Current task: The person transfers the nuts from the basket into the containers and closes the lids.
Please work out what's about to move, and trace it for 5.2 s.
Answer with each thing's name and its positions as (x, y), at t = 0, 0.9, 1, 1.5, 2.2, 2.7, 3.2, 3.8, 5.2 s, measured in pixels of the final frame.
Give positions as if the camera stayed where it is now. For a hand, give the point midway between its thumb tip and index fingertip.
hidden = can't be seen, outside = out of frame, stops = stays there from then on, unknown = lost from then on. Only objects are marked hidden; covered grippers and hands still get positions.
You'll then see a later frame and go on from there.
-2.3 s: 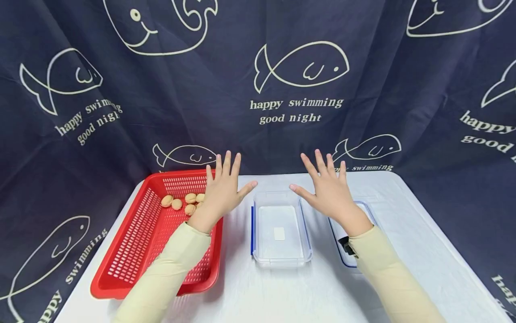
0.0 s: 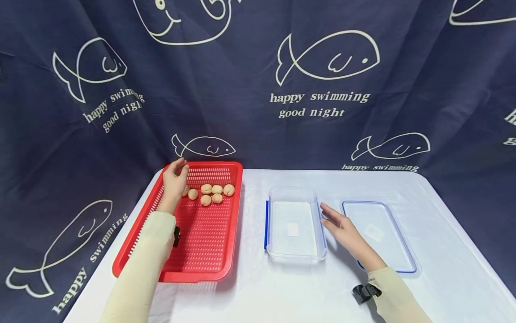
walnut: (185, 191) (185, 191) (185, 191) (187, 191) (188, 190) (191, 186) (195, 179) (210, 170) (290, 181)
left hand: (189, 162) (189, 182) (189, 183) (191, 192) (191, 191) (195, 186) (197, 179) (212, 171) (292, 183)

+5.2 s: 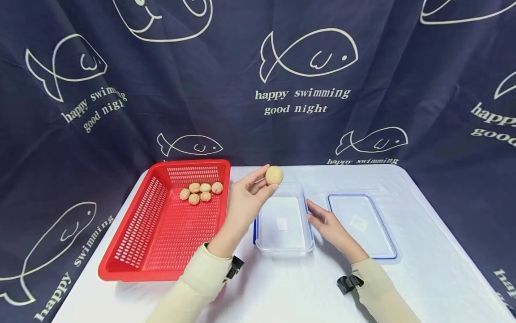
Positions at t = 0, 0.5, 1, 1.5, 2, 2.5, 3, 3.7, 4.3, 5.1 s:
walnut: (274, 175) (293, 199) (295, 217) (297, 228) stops
left hand: (277, 177) (296, 200) (299, 219) (303, 230) (302, 229) (302, 216) (289, 170) (238, 151) (201, 158) (186, 180)

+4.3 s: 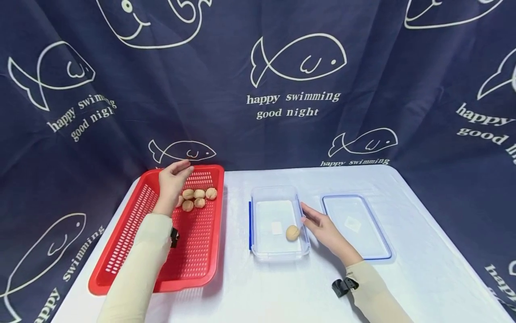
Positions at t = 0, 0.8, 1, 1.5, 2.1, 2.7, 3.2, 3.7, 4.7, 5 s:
walnut: (180, 201) (180, 201) (180, 201) (179, 201) (179, 201) (178, 197) (181, 188) (186, 184) (227, 167) (240, 169)
left hand: (194, 164) (180, 186) (180, 191) (181, 200) (182, 201) (181, 197) (182, 187) (188, 181) (231, 164) (244, 165)

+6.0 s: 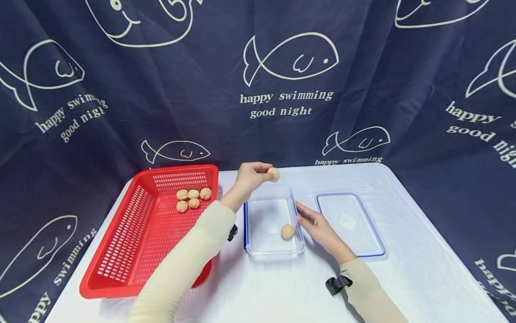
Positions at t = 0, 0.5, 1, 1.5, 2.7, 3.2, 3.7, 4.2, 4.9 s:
walnut: (273, 174) (283, 183) (285, 191) (285, 197) (280, 203) stops
left hand: (280, 172) (289, 181) (290, 190) (290, 196) (282, 163) (245, 149) (203, 162) (184, 180) (184, 195)

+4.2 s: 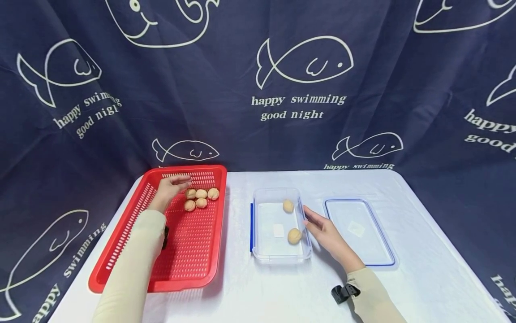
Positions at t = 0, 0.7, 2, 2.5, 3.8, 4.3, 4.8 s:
walnut: (190, 194) (190, 194) (192, 187) (203, 178) (271, 185) (290, 204) (289, 212)
left hand: (193, 180) (193, 194) (194, 187) (205, 178) (275, 185) (295, 204) (294, 213)

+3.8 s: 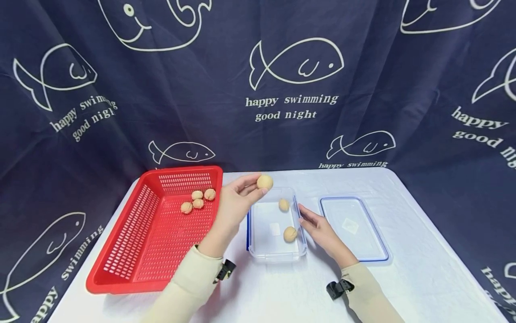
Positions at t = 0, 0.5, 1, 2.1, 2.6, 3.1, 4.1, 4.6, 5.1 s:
walnut: (264, 183) (284, 201) (284, 211) (285, 220) stops
left hand: (269, 183) (289, 202) (289, 211) (290, 210) (281, 181) (221, 159) (191, 190) (190, 202) (191, 208)

